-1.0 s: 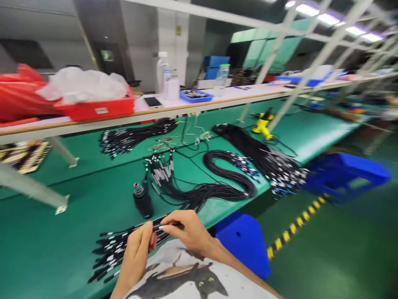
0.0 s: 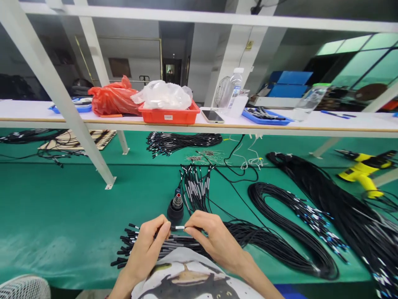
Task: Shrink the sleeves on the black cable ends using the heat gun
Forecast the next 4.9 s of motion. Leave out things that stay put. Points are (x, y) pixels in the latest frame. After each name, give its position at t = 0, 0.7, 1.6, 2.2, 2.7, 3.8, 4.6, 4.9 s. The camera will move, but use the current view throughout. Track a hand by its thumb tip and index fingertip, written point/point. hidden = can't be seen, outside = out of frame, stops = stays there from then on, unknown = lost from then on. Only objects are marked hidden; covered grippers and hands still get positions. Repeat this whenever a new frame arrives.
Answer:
black cable with white sleeve: (180, 228) (181, 230) (181, 231) (183, 223) (185, 225) (180, 195) stops
left hand: (169, 221)/(166, 240) (172, 220)/(167, 241) (171, 220)/(167, 247) (171, 216)/(167, 236) (174, 219)/(173, 234) (170, 189)/(167, 204) (171, 194)/(171, 196) (170, 190)/(168, 200)
right hand: (186, 228)/(185, 235) (184, 227)/(184, 238) (185, 230)/(183, 235) (193, 216)/(185, 214) (195, 218)/(189, 213) (187, 192)/(189, 203) (186, 194)/(185, 198) (186, 194)/(187, 203)

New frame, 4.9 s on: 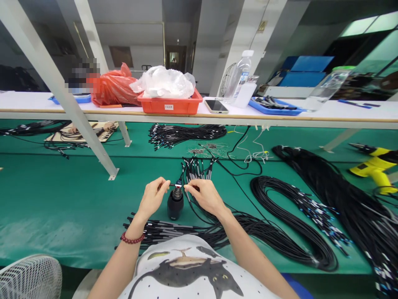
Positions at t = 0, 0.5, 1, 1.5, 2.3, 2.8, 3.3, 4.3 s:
black cable with white sleeve: (179, 185) (196, 178) hidden hidden hidden hidden hidden hidden
black cable with white sleeve: hidden hidden hidden (170, 224) (185, 200) (182, 187) stops
left hand: (170, 181)/(167, 190) (163, 181)/(164, 180) (146, 222)/(152, 218) (144, 223)/(145, 226) (180, 201)/(179, 206) (171, 184)/(168, 197) (171, 183)/(168, 192) (170, 183)/(166, 194)
right hand: (185, 185)/(187, 194) (197, 175)/(195, 179) (195, 218)/(194, 215) (195, 229)/(193, 226) (194, 198)/(197, 205) (186, 186)/(194, 193) (185, 185)/(190, 191) (185, 184)/(188, 194)

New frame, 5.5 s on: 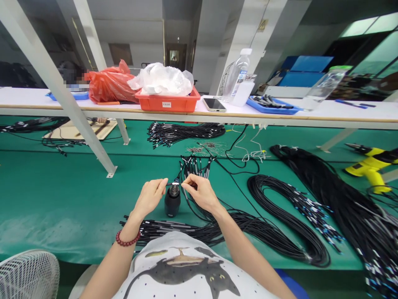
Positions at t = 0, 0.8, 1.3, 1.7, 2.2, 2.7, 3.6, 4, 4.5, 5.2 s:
black cable with white sleeve: (176, 184) (175, 183) (176, 182) (175, 183) (194, 170) hidden hidden hidden hidden hidden
black cable with white sleeve: hidden hidden hidden hidden hidden hidden (173, 219) (174, 212) (176, 190) (176, 182)
left hand: (168, 179)/(163, 195) (167, 178)/(161, 194) (167, 179)/(165, 186) (166, 178)/(162, 190) (160, 180)/(160, 181) (146, 223)/(152, 220) (143, 218)/(142, 223) (171, 213)/(168, 224) (169, 191)/(162, 200) (168, 180)/(164, 189)
right hand: (183, 184)/(183, 189) (182, 184)/(181, 190) (182, 183)/(180, 187) (181, 184)/(181, 191) (198, 173)/(196, 175) (192, 210)/(192, 209) (197, 207)/(197, 209) (184, 214)/(180, 213) (183, 188)/(187, 194) (180, 182)/(184, 186)

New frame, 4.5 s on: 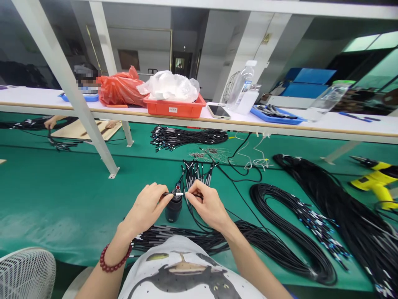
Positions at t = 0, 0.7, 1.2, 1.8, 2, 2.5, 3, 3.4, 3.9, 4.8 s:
black cable with white sleeve: (180, 194) (179, 187) stops
left hand: (172, 194)/(165, 203) (171, 184)/(167, 192) (171, 182)/(168, 192) (170, 182)/(168, 192) (171, 182)/(167, 194) (169, 180)/(166, 194) (170, 183)/(169, 187) (171, 182)/(167, 195) (172, 184)/(168, 191) (167, 178)/(162, 197)
right hand: (187, 193)/(190, 199) (183, 186)/(187, 191) (186, 187)/(184, 191) (185, 187)/(184, 192) (185, 187)/(184, 191) (184, 188)/(184, 192) (185, 189)/(185, 192) (185, 189)/(186, 193) (185, 190)/(185, 193) (184, 188)/(183, 198)

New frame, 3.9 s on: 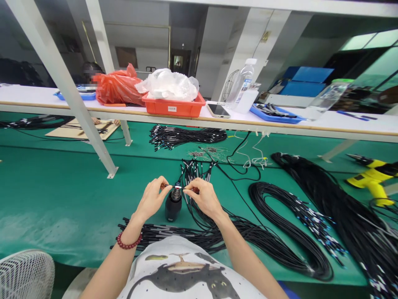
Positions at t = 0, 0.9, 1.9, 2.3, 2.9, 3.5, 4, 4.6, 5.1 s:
black cable with white sleeve: (178, 187) (177, 187) (178, 187) (178, 188) (180, 182) (181, 187) (181, 187) (181, 186) (206, 179)
left hand: (171, 185)/(168, 191) (166, 178)/(162, 198) (169, 181)/(170, 183) (171, 182)/(170, 186) (168, 181)/(166, 177) (144, 224)/(150, 220) (144, 226)/(148, 226) (144, 224)/(146, 227) (143, 222)/(142, 222)
right hand: (185, 190)/(185, 193) (183, 188)/(183, 199) (184, 189)/(186, 198) (184, 190)/(185, 196) (186, 183)/(187, 188) (193, 222)/(192, 223) (191, 225)/(189, 225) (186, 192)/(186, 185) (208, 178)/(202, 183)

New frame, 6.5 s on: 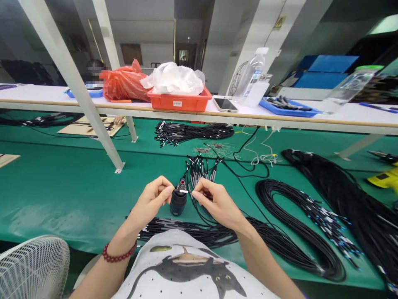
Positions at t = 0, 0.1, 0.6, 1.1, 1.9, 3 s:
black cable with white sleeve: (183, 191) (184, 189) (185, 179) (184, 179) (185, 179) (201, 186)
left hand: (174, 185)/(172, 193) (175, 183)/(172, 188) (178, 176)/(178, 178) (178, 176)/(177, 178) (179, 177)/(178, 180) (167, 191)/(165, 194)
right hand: (193, 191)/(198, 199) (193, 189)/(196, 196) (191, 178)/(193, 184) (190, 179)/(193, 186) (191, 179)/(194, 186) (203, 200)/(203, 199)

